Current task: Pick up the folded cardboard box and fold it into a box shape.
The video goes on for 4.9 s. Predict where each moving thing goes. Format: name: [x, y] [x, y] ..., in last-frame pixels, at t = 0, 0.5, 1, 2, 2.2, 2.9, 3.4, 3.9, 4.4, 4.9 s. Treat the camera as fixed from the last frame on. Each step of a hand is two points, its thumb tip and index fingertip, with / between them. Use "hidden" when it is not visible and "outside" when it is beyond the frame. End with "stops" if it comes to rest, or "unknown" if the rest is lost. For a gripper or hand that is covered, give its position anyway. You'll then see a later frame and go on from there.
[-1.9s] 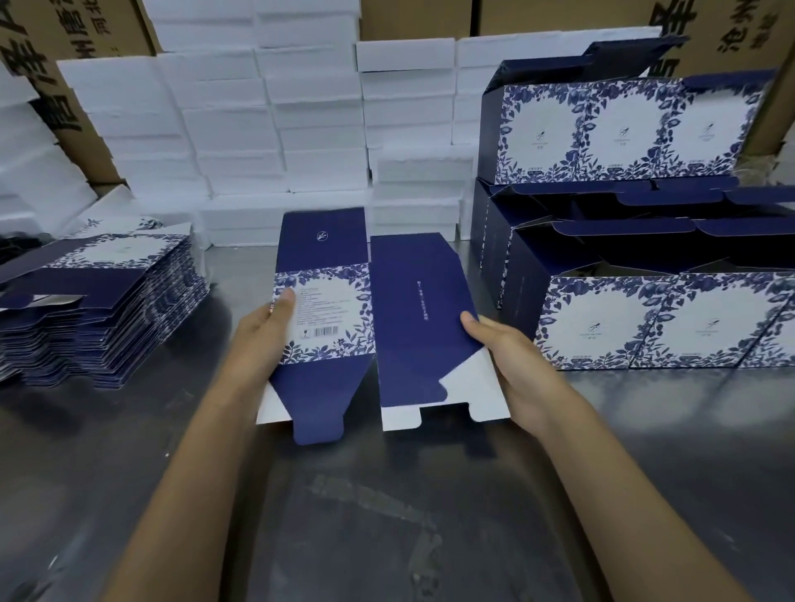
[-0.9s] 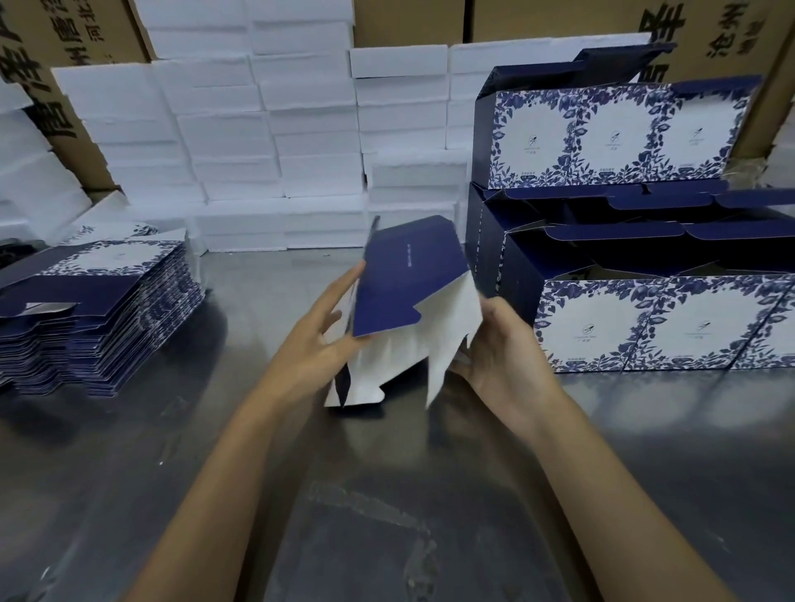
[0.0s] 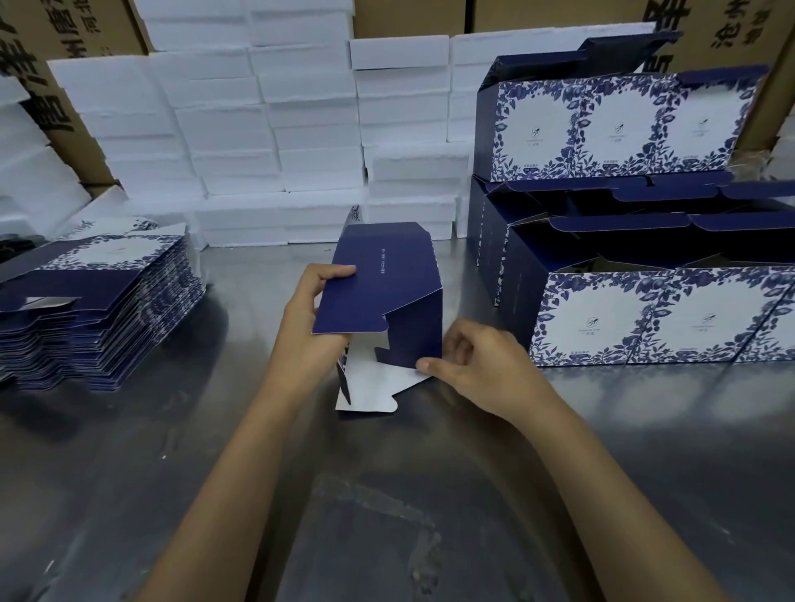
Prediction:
navy and white floral cardboard box: [386, 310] [389, 311] [389, 312] [414, 313] [416, 310] [417, 312] [418, 313] [419, 313] [400, 286] [405, 296]
left hand: [359, 320]/[353, 272] [362, 317]/[357, 272] [364, 315]/[359, 273] [424, 348]/[390, 264] [426, 340]/[395, 260] [411, 309]/[410, 287] [405, 308]/[406, 284] [401, 307]/[398, 276] [341, 315]/[339, 287] [422, 371]/[434, 397]
right hand: [417, 361]/[445, 358] [420, 350]/[461, 367] [421, 338]/[465, 358] [417, 315]/[422, 275] [421, 316]/[429, 276] [418, 305]/[420, 285] [426, 306]/[424, 276] [435, 304]/[437, 282] [436, 293]/[437, 286] [429, 305]/[427, 275]

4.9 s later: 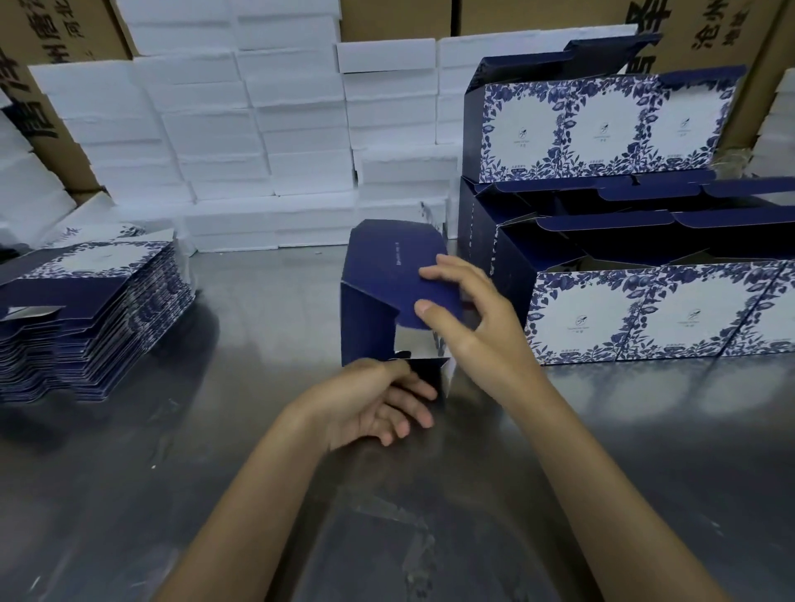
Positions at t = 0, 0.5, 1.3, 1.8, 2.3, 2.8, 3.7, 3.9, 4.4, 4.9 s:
navy and white floral cardboard box: [395, 298] [392, 300] [410, 311] [411, 311] [411, 310] [411, 310] [400, 300] [391, 298] [393, 295] [422, 297]
left hand: [414, 373]/[427, 399] [375, 295]/[362, 259] [409, 314]/[406, 290] [405, 310]/[405, 289] [395, 309]/[393, 286] [377, 304]/[387, 288] [408, 354]/[382, 309] [399, 346]/[370, 309] [412, 341]/[325, 248] [420, 371]/[379, 278]
right hand: [419, 307]/[417, 277] [398, 339]/[407, 278] [415, 312]/[415, 290] [418, 310]/[418, 288] [430, 306]/[428, 284] [438, 302]/[433, 283] [449, 307]/[436, 281] [448, 306]/[426, 283] [402, 345]/[430, 292] [425, 315]/[454, 291]

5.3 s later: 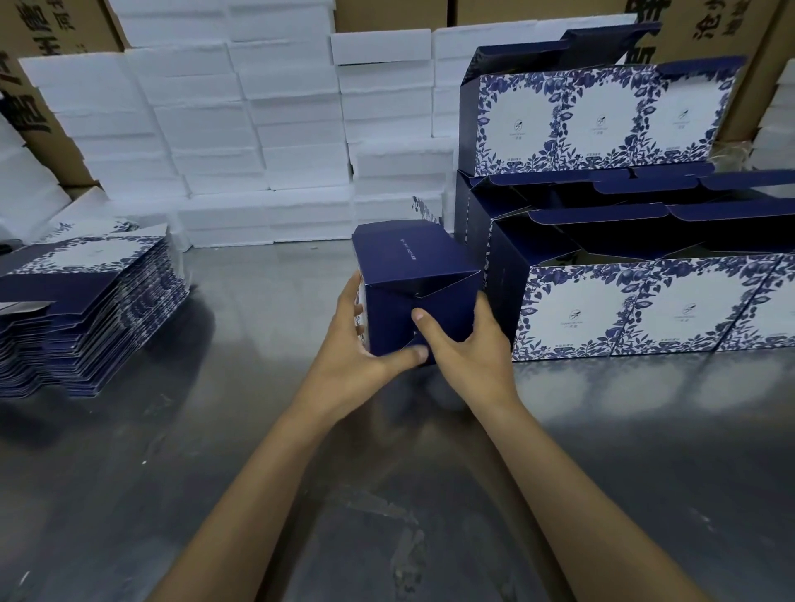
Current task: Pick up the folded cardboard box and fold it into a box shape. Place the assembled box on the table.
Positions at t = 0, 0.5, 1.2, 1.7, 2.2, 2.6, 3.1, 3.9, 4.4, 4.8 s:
navy and white floral cardboard box: [416, 290] [384, 250] [411, 311] [413, 320] [413, 325] [414, 323] [418, 328] [402, 337] [405, 341] [412, 345]
left hand: [427, 345]/[372, 268] [384, 288]/[318, 239] [364, 277]/[359, 276] [372, 260]/[361, 299] [368, 260]/[345, 285] [362, 263]/[353, 291] [364, 254]/[359, 273] [347, 273]/[359, 269] [349, 274]/[363, 271] [357, 280]/[367, 284]
right hand: [417, 308]/[440, 289] [448, 300]/[448, 261] [436, 290]/[446, 250] [442, 301]/[454, 228] [448, 297]/[448, 232] [449, 299]/[443, 234] [452, 297]/[450, 239] [433, 274]/[467, 278] [447, 303]/[499, 302] [455, 292]/[504, 290]

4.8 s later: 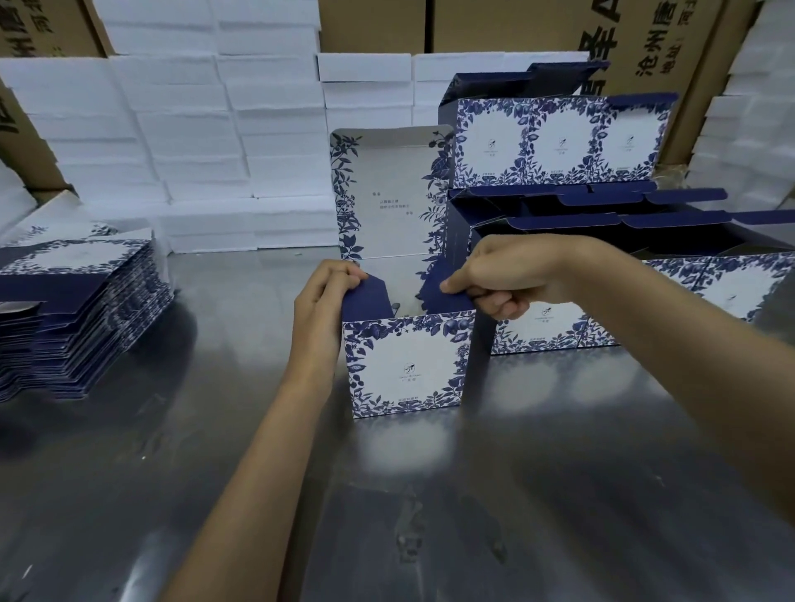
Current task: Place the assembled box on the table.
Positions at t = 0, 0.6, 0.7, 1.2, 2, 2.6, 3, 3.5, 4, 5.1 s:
navy and white floral cardboard box: [405, 338] [405, 343] [407, 345] [413, 344] [418, 347] [420, 348] [420, 349] [419, 348] [429, 348] [435, 350]
left hand: [353, 279]/[364, 282] [356, 285]/[367, 286] [360, 284]/[365, 273] [355, 280]/[363, 263] [392, 259]/[395, 268] [391, 259]/[387, 273] [367, 254]/[364, 280] [365, 256]/[371, 264] [421, 302]/[414, 294] [427, 340]/[418, 320]
right hand: [443, 289]/[488, 285] [440, 271]/[471, 275] [440, 271]/[473, 278] [457, 273]/[435, 255] [409, 261]/[405, 269] [417, 264]/[415, 274] [426, 263]/[427, 270] [442, 253]/[435, 261] [425, 330]/[425, 309] [450, 346]/[444, 320]

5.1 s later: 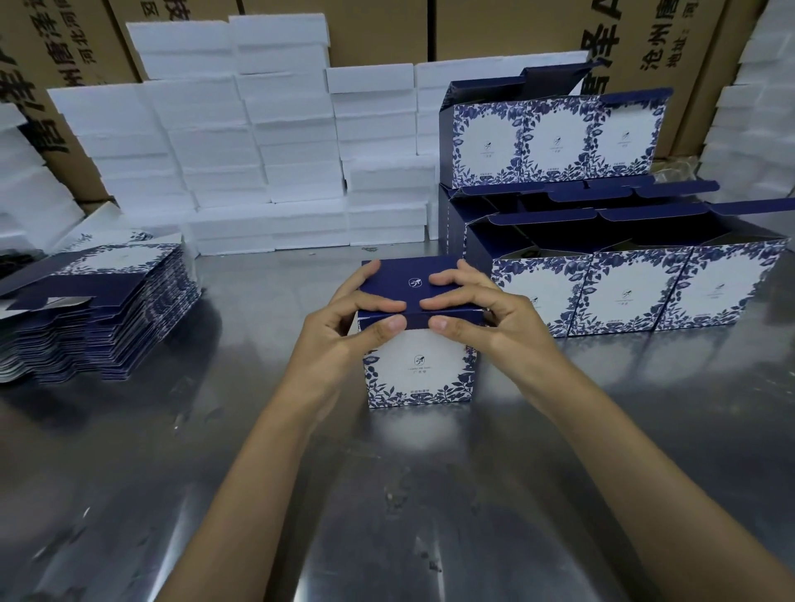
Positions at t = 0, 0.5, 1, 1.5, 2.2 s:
navy and white floral cardboard box: [419, 333] [420, 331] [405, 282] [610, 85] [634, 143]
left hand: [409, 323]/[403, 307] [372, 325]/[380, 313] [395, 321]/[360, 258] [595, 110]/[540, 52] [619, 150]/[573, 116]
right hand: [434, 330]/[428, 307] [464, 323]/[450, 308] [447, 271]/[447, 253] [676, 18]/[663, 33] [647, 135]/[660, 127]

